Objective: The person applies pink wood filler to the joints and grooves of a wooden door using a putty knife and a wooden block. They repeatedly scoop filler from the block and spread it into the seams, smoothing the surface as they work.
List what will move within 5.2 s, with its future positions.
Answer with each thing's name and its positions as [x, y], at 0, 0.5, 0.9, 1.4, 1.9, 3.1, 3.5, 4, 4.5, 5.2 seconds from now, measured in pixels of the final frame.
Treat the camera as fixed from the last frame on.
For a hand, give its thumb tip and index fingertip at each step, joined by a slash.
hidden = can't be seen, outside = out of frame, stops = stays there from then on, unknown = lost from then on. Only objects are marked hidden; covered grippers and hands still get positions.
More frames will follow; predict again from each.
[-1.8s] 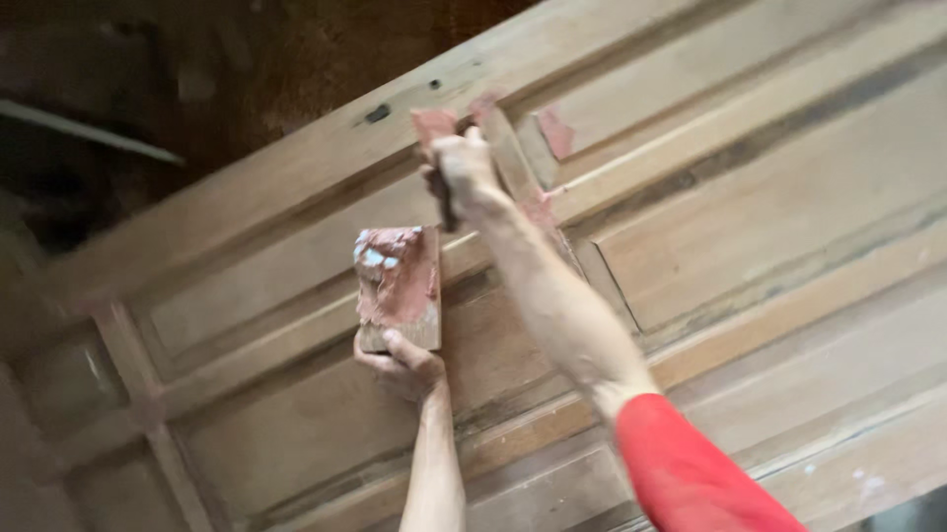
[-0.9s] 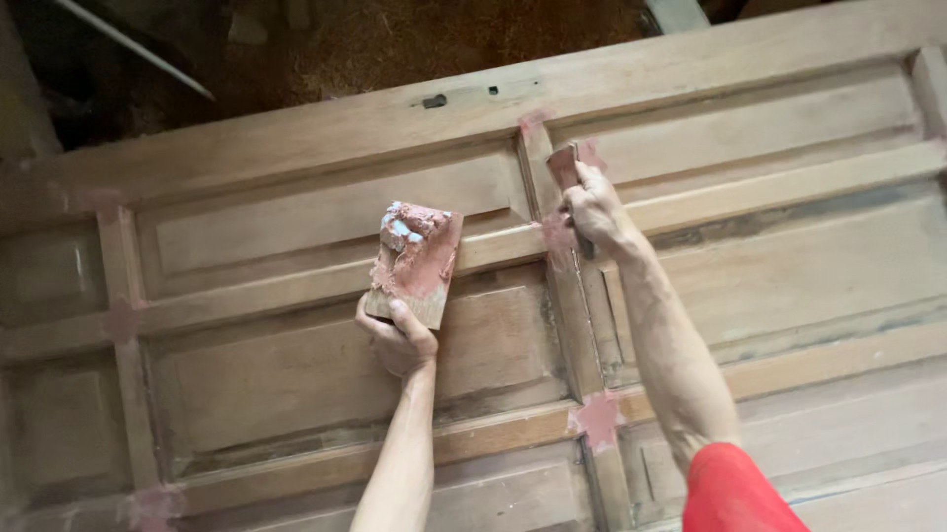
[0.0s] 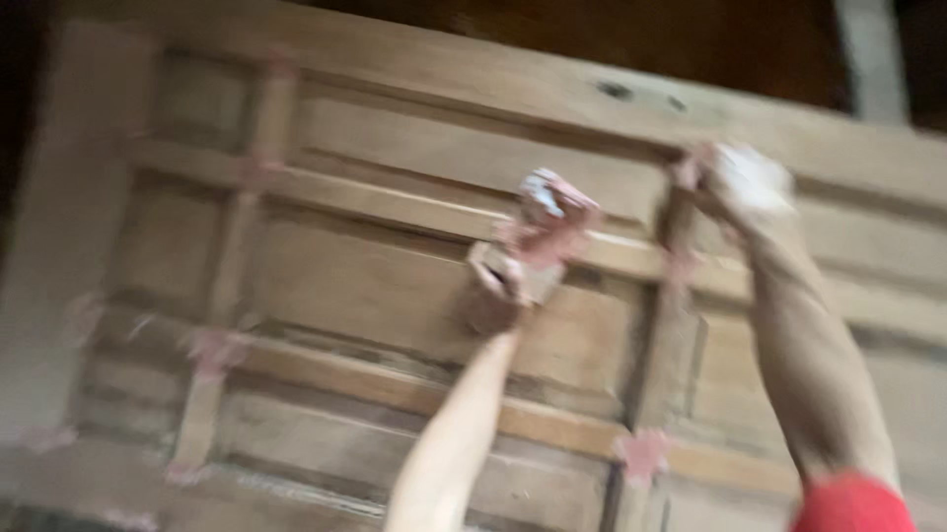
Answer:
putty knife with dark handle: [701, 180] [571, 275] [611, 237] [594, 219] [729, 135] [746, 129] [739, 143] [713, 136] [612, 118] [609, 97]
right hand: [694, 188]/[688, 173] [574, 296]/[564, 268] [616, 256]/[606, 242] [581, 255]/[576, 244] [727, 135]/[719, 119] [746, 148]/[734, 134] [728, 147]/[733, 149] [697, 143]/[710, 147] [618, 123]/[612, 130] [587, 101]/[601, 112]

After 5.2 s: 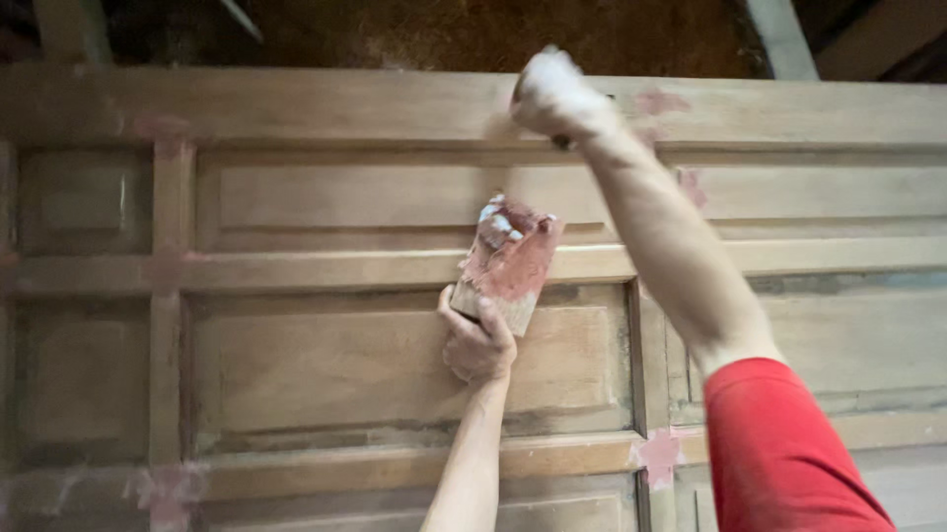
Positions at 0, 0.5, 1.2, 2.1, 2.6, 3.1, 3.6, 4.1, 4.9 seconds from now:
wooden block with pink filler: [506, 266] [503, 265] [488, 263] [462, 371] outside outside outside [485, 437] [461, 420]
putty knife with dark handle: [533, 112] [646, 129] [729, 132] outside outside outside outside outside [583, 443]
left hand: [485, 301]/[445, 291] [481, 298]/[441, 287] [474, 294]/[429, 288] [434, 414]/[432, 384] outside outside outside [448, 477]/[428, 440] [415, 453]/[404, 422]
right hand: [512, 121]/[528, 129] [641, 139]/[639, 122] [692, 158]/[683, 147] outside outside outside outside outside [587, 431]/[606, 452]

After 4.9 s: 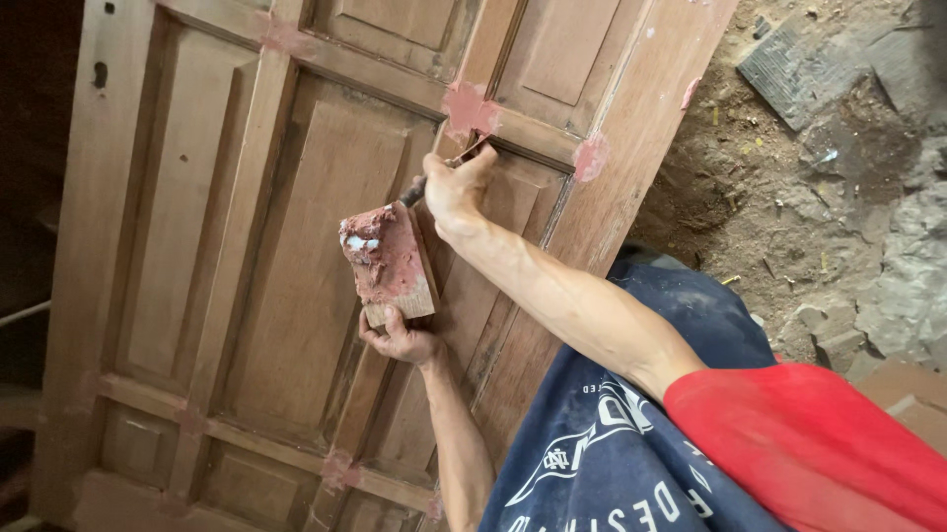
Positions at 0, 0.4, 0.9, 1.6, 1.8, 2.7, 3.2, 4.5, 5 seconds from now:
wooden block with pink filler: [389, 263] [390, 263] [391, 264] [394, 265] [428, 274] [493, 285] [434, 272] [359, 275] [349, 283]
putty knife with dark handle: [448, 167] [457, 174] [471, 195] [529, 201] [669, 111] [620, 178] [546, 220] [443, 173] [364, 142]
left hand: [387, 310]/[367, 307] [391, 311]/[369, 306] [390, 309]/[371, 305] [397, 311]/[375, 307] [436, 323]/[412, 318] [513, 325]/[485, 329] [455, 315]/[414, 315] [391, 315]/[353, 316] [375, 317]/[337, 323]
right hand: [432, 160]/[474, 146] [448, 185]/[466, 160] [461, 188]/[473, 147] [522, 198]/[521, 194] [668, 122]/[646, 95] [619, 185]/[588, 162] [538, 220]/[520, 206] [442, 186]/[426, 161] [356, 146]/[369, 107]

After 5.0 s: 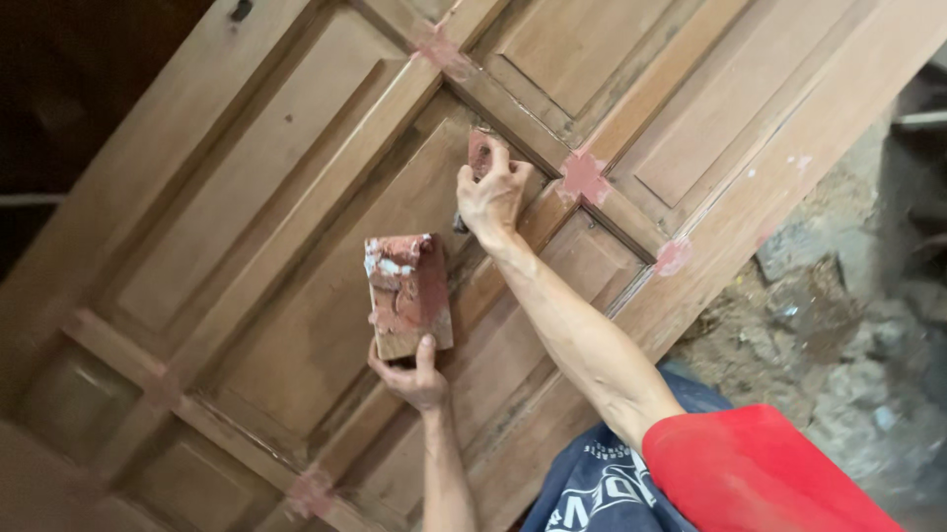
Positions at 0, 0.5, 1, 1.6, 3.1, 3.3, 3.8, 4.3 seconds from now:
wooden block with pink filler: [408, 296] [407, 296] [409, 296] [412, 299] [406, 292] [432, 291] [454, 282] [452, 281]
putty knife with dark handle: [475, 168] [473, 162] [492, 164] [472, 149] [597, 126] [616, 108] [579, 91] [586, 100]
left hand: [426, 338]/[380, 331] [426, 338]/[379, 333] [427, 338]/[383, 333] [428, 338]/[382, 336] [424, 334]/[382, 329] [448, 333]/[412, 326] [478, 313]/[436, 328] [475, 311]/[432, 328]
right hand: [467, 169]/[493, 140] [471, 160]/[485, 162] [483, 163]/[506, 148] [466, 147]/[476, 159] [607, 136]/[583, 113] [619, 126]/[585, 114] [587, 110]/[554, 116] [591, 119]/[572, 122]

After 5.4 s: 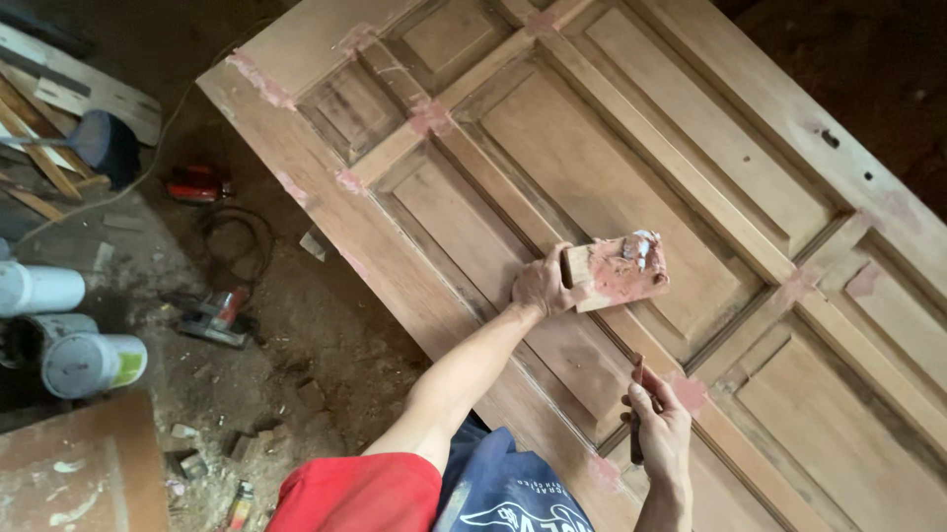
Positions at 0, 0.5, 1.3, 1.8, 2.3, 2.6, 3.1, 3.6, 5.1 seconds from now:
wooden block with pink filler: [616, 272] [609, 267] [406, 168] [391, 172] [385, 152] [429, 23] [471, 9] stops
putty knife with dark handle: [638, 399] [580, 365] [409, 201] [424, 258] [371, 203] [407, 148] [463, 121] stops
left hand: [592, 285]/[568, 243] [579, 273]/[569, 241] [369, 169]/[383, 157] [349, 185]/[363, 163] [339, 164]/[355, 135] [381, 43]/[391, 21] [431, 16]/[437, 2] stops
right hand: [634, 388]/[637, 370] [580, 349]/[589, 336] [401, 210]/[412, 180] [411, 263]/[425, 249] [355, 206]/[379, 197] [394, 134]/[415, 135] [452, 120]/[474, 116] [453, 118]/[468, 115] [457, 118]/[474, 121]

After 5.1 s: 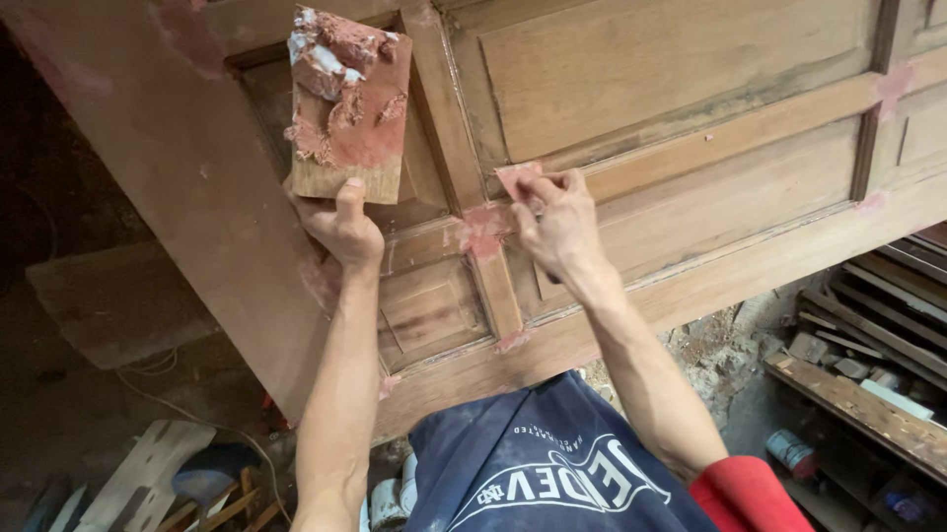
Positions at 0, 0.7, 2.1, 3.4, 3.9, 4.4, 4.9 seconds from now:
putty knife with dark handle: [530, 199] [538, 204] [571, 187] [515, 205] [558, 190] [565, 194] [547, 191]
right hand: [521, 210]/[522, 184] [533, 209]/[524, 196] [564, 195]/[567, 169] [509, 209]/[507, 189] [549, 193]/[543, 179] [554, 191]/[550, 169] [536, 196]/[542, 172]

